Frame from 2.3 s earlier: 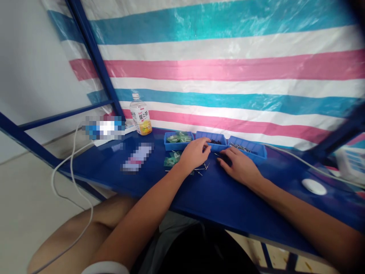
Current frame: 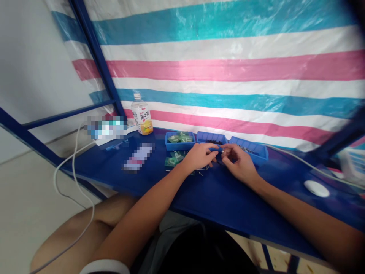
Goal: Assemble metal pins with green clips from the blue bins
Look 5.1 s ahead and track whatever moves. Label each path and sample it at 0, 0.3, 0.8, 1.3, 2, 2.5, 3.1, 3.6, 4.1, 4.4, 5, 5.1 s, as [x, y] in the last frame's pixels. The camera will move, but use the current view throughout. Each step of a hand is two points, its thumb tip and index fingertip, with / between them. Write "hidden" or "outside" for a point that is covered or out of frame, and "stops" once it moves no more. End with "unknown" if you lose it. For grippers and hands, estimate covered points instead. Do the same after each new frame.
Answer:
left hand: [218, 154]/[222, 150] [217, 153]/[222, 152] [215, 155]/[216, 142] [216, 154]/[219, 141] [200, 151]/[212, 147] [207, 150]/[213, 148] [215, 156]/[219, 148] [217, 152]/[220, 153] [219, 154]/[222, 149] [217, 155]/[222, 149] [212, 152]/[215, 150] [212, 154]/[215, 151]
right hand: [222, 156]/[221, 149] [219, 155]/[221, 155] [220, 155]/[218, 149] [218, 157]/[216, 161] [220, 157]/[216, 155] [220, 160]/[213, 160] [222, 155]/[220, 153] [220, 157]/[220, 157] [220, 159]/[221, 151] [220, 156]/[222, 155] [219, 157]/[218, 155] [219, 156]/[219, 152]

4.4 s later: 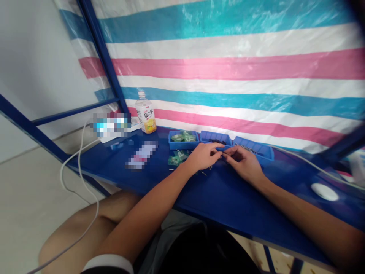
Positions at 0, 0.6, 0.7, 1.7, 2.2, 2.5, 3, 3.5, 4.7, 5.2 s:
thin metal pin: [223, 152] [219, 152] [220, 151] [234, 146] [231, 142] [227, 147] [222, 154] [224, 153] [219, 153] [222, 149]
left hand: [221, 154]/[226, 148] [215, 152]/[219, 150] [216, 153]/[219, 150] [214, 150]/[219, 147] [219, 162]/[222, 161] [214, 157]/[222, 154] [219, 154]/[225, 147] [220, 153]/[226, 151] [219, 152]/[219, 144] [223, 153]/[222, 142]
right hand: [224, 156]/[226, 155] [222, 157]/[221, 154] [223, 156]/[223, 152] [235, 144]/[233, 148] [232, 141]/[229, 149] [228, 148]/[227, 155] [222, 158]/[224, 155] [225, 155]/[225, 152] [221, 157]/[220, 158] [223, 154]/[224, 162]

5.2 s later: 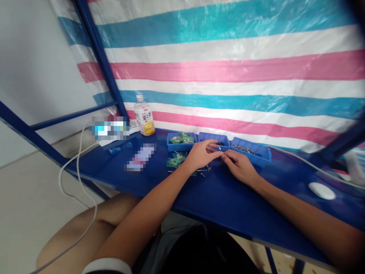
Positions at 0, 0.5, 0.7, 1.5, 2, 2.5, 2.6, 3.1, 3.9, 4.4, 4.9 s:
thin metal pin: [221, 150] [222, 150] [233, 147] hidden hidden hidden hidden hidden hidden hidden hidden
left hand: [222, 154]/[220, 143] [219, 151]/[222, 149] [217, 148]/[219, 147] [213, 146]/[215, 142] [214, 147]/[215, 143] [214, 149]/[216, 146] [214, 149]/[216, 146] [215, 154]/[219, 148] [218, 153]/[221, 145] [221, 154]/[223, 151] [216, 153]/[220, 152]
right hand: [222, 155]/[222, 163] [223, 153]/[222, 159] [233, 144]/[228, 152] [212, 172]/[202, 166] [218, 162]/[211, 161] [222, 156]/[220, 154] [222, 155]/[221, 154] [223, 153]/[223, 152] [220, 158]/[221, 156] [225, 155]/[223, 149] [218, 160]/[219, 156]

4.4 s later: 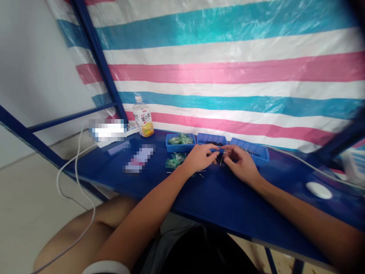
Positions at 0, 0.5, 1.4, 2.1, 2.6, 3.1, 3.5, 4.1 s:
thin metal pin: [222, 155] [216, 157] [218, 153] [232, 148] [227, 146] [220, 155] [224, 154] [216, 155]
left hand: [219, 154]/[221, 152] [214, 154]/[218, 153] [219, 156]/[218, 149] [216, 164]/[220, 158] [210, 158]/[216, 154] [219, 155]/[219, 152] [219, 153]/[221, 151] [215, 153]/[216, 140]
right hand: [223, 156]/[221, 149] [216, 160]/[218, 157] [219, 159]/[217, 161] [234, 143]/[230, 150] [229, 148]/[225, 154] [220, 159]/[222, 155] [223, 156]/[223, 150] [218, 160]/[218, 158]

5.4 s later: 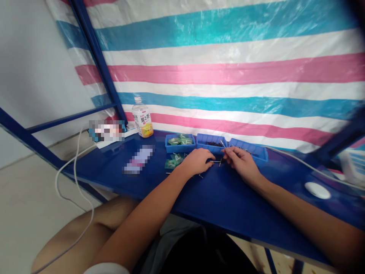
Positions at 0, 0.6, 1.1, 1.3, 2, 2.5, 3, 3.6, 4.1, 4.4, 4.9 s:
thin metal pin: [223, 145] [222, 152] [223, 144] [234, 141] [219, 154] [218, 156] [221, 156] [222, 158] [223, 156] [224, 148] [224, 154]
left hand: [213, 163]/[216, 161] [222, 156]/[225, 153] [216, 160]/[218, 155] [214, 164]/[217, 160] [216, 155]/[219, 149] [216, 155]/[220, 147] [217, 159]/[222, 154] [220, 158]/[224, 157] [223, 157]/[225, 156] [218, 149]/[218, 144] [203, 161]/[206, 155]
right hand: [226, 149]/[223, 154] [220, 156]/[220, 160] [226, 149]/[224, 153] [236, 144]/[233, 150] [221, 156]/[221, 154] [220, 161]/[221, 159] [221, 158]/[224, 145] [221, 157]/[221, 149] [222, 158]/[219, 158] [228, 149]/[226, 151] [226, 150]/[223, 158]

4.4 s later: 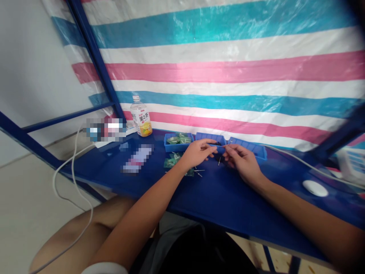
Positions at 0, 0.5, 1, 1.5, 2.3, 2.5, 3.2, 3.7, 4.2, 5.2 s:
thin metal pin: [222, 147] [223, 153] [223, 152] [220, 152] [218, 152] [219, 154] [222, 156] [235, 142] hidden hidden
left hand: [217, 148]/[217, 143] [202, 160]/[205, 154] [206, 161]/[211, 159] [211, 154]/[217, 149] [215, 154]/[219, 149] [219, 153]/[218, 148] [222, 159]/[225, 157] [215, 151]/[216, 144] [213, 147]/[214, 142] [215, 154]/[218, 150]
right hand: [227, 147]/[225, 149] [224, 149]/[222, 156] [225, 150]/[224, 155] [222, 152]/[222, 154] [221, 155]/[220, 152] [219, 156]/[219, 153] [219, 157]/[220, 158] [231, 145]/[228, 151] [211, 172]/[203, 164] [219, 156]/[220, 150]

